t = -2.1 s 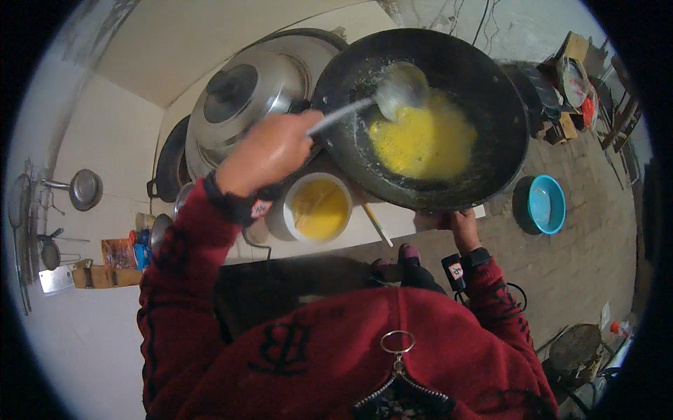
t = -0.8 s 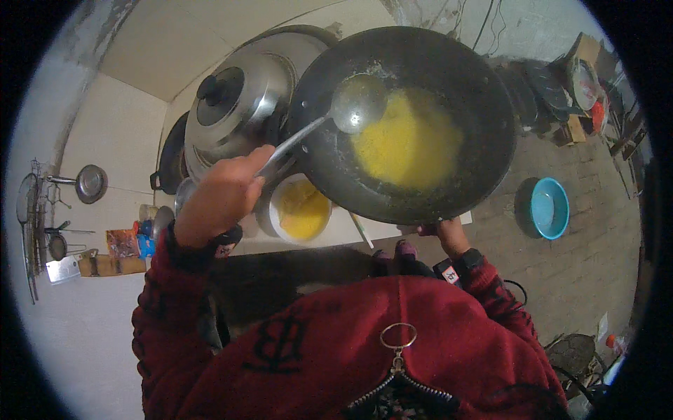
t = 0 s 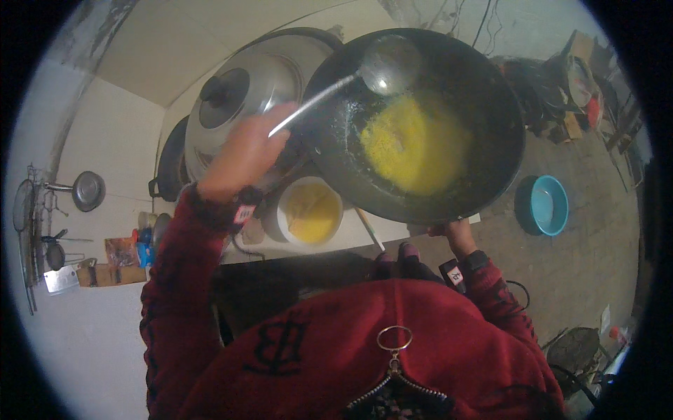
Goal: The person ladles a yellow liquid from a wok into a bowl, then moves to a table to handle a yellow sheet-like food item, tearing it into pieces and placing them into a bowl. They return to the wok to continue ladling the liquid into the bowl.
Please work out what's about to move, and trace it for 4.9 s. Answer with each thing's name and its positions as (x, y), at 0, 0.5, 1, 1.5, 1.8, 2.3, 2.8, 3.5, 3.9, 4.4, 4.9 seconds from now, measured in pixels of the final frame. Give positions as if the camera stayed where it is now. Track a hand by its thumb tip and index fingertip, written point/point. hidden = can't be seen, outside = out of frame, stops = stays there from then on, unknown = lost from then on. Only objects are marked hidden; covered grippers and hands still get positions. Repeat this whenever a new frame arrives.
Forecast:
long-handled steel ladle: (347, 81) (370, 163) (398, 170) (261, 185) (226, 220) (235, 217) (234, 205) (360, 90) (368, 82) (354, 102) (338, 119)
left hand: (286, 133)/(296, 108) (294, 196)/(315, 172) (309, 216)/(325, 191) (210, 273)/(213, 258) (203, 295)/(200, 282) (211, 291)/(204, 278) (209, 288)/(210, 274) (313, 145)/(316, 122) (303, 138)/(313, 107) (278, 160)/(288, 131) (273, 179)/(282, 152)
right hand: (441, 209)/(434, 205) (441, 211)/(433, 206) (443, 208)/(437, 207) (448, 202)/(442, 208) (450, 199)/(445, 202) (451, 196)/(447, 200) (454, 199)/(449, 204) (433, 222)/(427, 215) (427, 231)/(427, 215) (433, 225)/(432, 213) (435, 221)/(430, 215)

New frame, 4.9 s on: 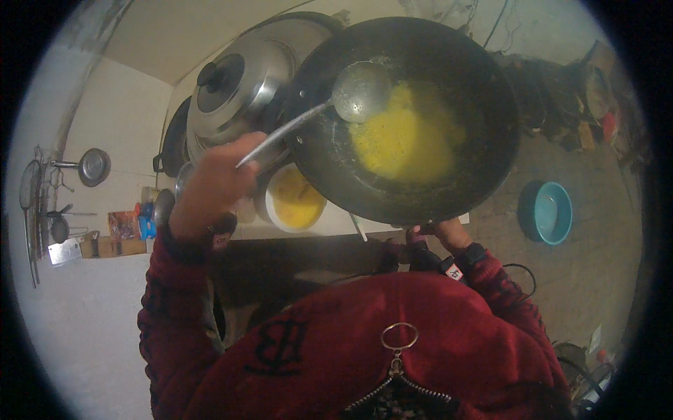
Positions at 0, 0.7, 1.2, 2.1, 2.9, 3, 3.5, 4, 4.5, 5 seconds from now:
long-handled steel ladle: (320, 109) (336, 154) (337, 114) (309, 154) (234, 214) (234, 212) (219, 199) (317, 105) (376, 173) (323, 120)
left hand: (253, 166)/(264, 140) (250, 210)/(268, 181) (272, 167)/(281, 140) (228, 240)/(234, 214) (212, 288)/(207, 274) (213, 290)/(207, 275) (202, 289)/(201, 274) (268, 161)/(269, 137) (295, 220)/(311, 196) (251, 178)/(259, 155)
right hand: (423, 216)/(420, 210) (416, 224)/(417, 209) (428, 206)/(421, 203) (425, 216)/(422, 204) (434, 200)/(427, 200) (432, 202)/(425, 200) (430, 204)/(424, 202) (429, 205)/(420, 203) stops

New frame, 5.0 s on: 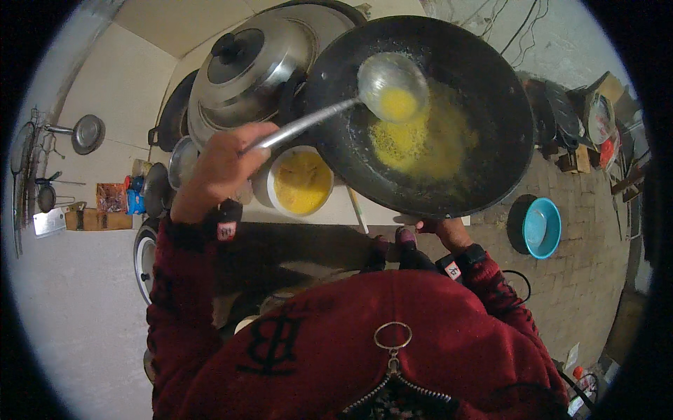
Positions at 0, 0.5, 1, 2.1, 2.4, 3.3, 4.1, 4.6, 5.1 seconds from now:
long-handled steel ladle: (345, 105) (376, 153) (400, 147) (229, 191) (226, 193) (238, 203) (252, 216) (271, 218) (287, 206)
metal spatula: (204, 207) (204, 207) (204, 207) (204, 207) (204, 207) (204, 207) (204, 207) (204, 207) (225, 185)
crumpled brownish rag: (233, 188) (233, 188) (233, 188) (233, 188) (233, 188) (233, 188) (233, 188) (255, 182) (214, 177)
left hand: (262, 155)/(273, 132) (287, 186)/(301, 168) (288, 203)/(302, 182) (207, 279)/(203, 264) (204, 282)/(199, 266) (231, 288)/(221, 267) (217, 232)/(219, 216) (259, 190)/(261, 178) (214, 201)/(210, 189)
right hand: (427, 208)/(421, 201) (429, 206)/(422, 202) (430, 208)/(423, 201) (413, 233)/(410, 239) (367, 250)/(363, 255) (246, 264)/(239, 256) (241, 264)/(242, 258) (260, 267)/(257, 258) (296, 254)/(290, 251)

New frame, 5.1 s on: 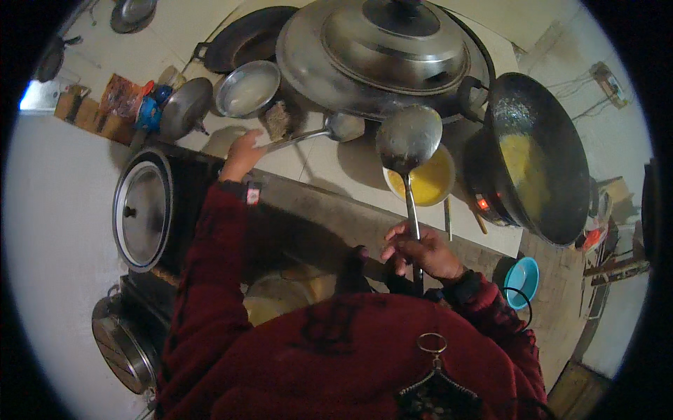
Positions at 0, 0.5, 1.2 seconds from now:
long-handled steel ladle: (408, 189) (434, 202) (493, 206)
metal spatula: (309, 134) (310, 141) (292, 110)
left hand: (264, 149)/(262, 133) (261, 181)/(260, 173) (241, 217)/(239, 204)
right hand: (399, 243)/(389, 238) (423, 252)/(414, 248) (469, 247)/(460, 236)

